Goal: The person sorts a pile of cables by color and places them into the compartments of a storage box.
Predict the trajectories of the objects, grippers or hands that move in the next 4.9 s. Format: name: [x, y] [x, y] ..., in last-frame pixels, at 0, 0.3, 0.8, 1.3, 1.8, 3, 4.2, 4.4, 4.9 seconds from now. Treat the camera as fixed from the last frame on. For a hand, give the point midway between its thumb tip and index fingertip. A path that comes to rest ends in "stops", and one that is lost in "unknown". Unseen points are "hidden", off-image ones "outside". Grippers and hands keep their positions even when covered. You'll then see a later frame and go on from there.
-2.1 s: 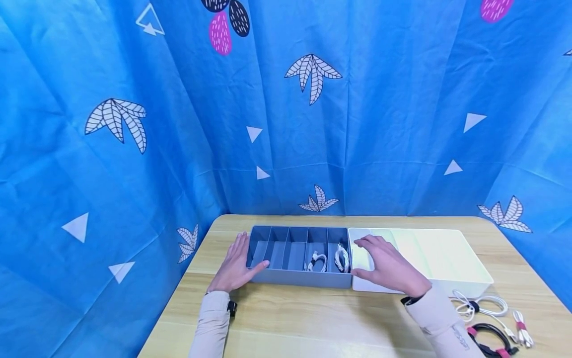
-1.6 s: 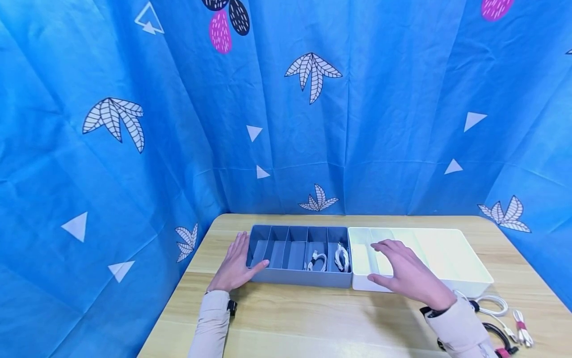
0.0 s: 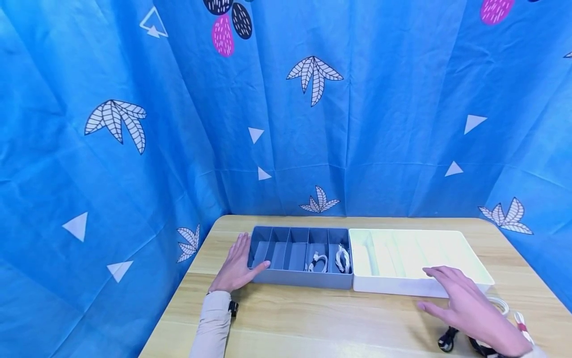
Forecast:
right hand: [417, 289] [423, 295] [431, 307] [436, 316] [439, 323] [443, 330] [445, 336] stops

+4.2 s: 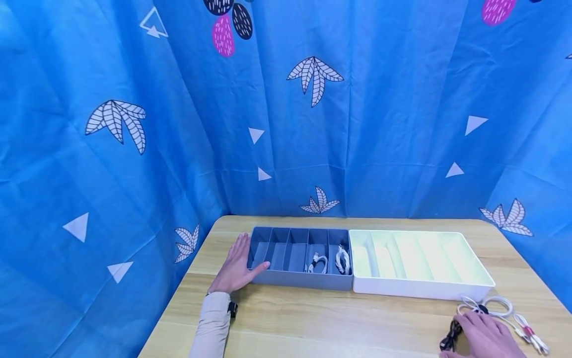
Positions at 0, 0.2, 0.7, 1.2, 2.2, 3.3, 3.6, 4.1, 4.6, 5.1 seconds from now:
small black bundled cable: [450, 336] [451, 336] [451, 336] [450, 333] [447, 321] [448, 315] [447, 313] [443, 310] [440, 307] [436, 304]
right hand: [445, 338] [445, 337] [443, 337] [443, 333] [441, 322] [442, 316] [441, 314] [436, 310] [434, 308] [430, 307]

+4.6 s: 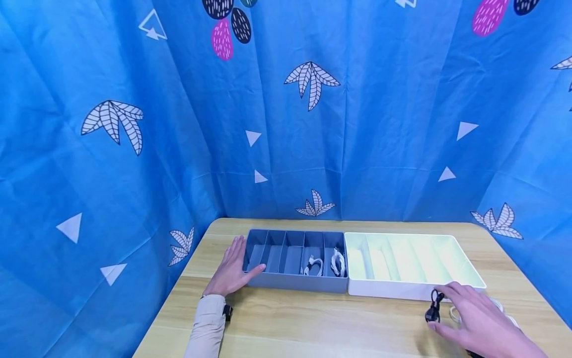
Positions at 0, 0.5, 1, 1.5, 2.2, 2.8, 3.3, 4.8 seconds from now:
small black bundled cable: [433, 306] [430, 304] [427, 303] [425, 300] [421, 293] [415, 288] [409, 283] [393, 267]
right hand: [428, 309] [424, 307] [420, 305] [418, 302] [414, 295] [409, 290] [404, 285] [387, 269]

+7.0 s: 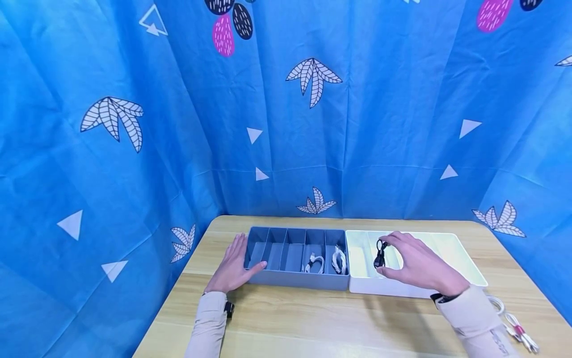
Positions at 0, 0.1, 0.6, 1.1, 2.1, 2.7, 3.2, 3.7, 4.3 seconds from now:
small black bundled cable: [380, 255] [379, 255] [374, 253] [372, 253] [370, 252] stops
right hand: [376, 256] [375, 255] [371, 255] [370, 254] [367, 254] [365, 254] stops

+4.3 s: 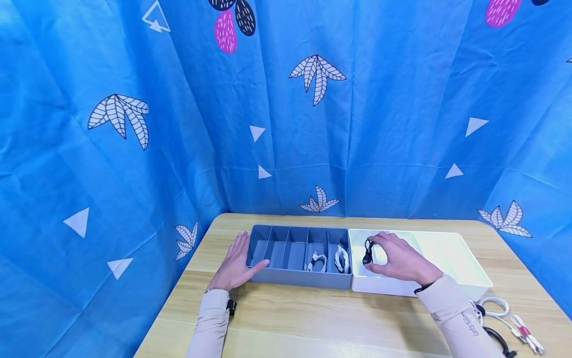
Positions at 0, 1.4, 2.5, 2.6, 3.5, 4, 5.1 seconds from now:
small black bundled cable: [368, 253] [366, 255] [364, 265] stops
right hand: [365, 254] [363, 257] [362, 254] [363, 254] [377, 256] [390, 259] [433, 271]

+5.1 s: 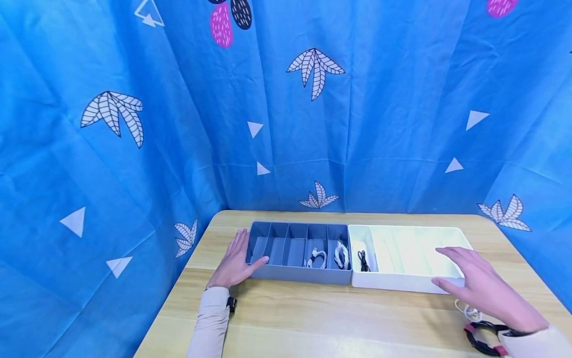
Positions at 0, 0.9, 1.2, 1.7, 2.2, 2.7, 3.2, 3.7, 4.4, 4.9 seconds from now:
white coiled cable with black strap: [469, 309] [469, 309] [469, 309] [469, 309] [469, 309] [483, 307] [485, 307] [485, 307] [484, 304] [484, 302]
right hand: [432, 267] [493, 282] [511, 289] [510, 297] [494, 302] [484, 298] stops

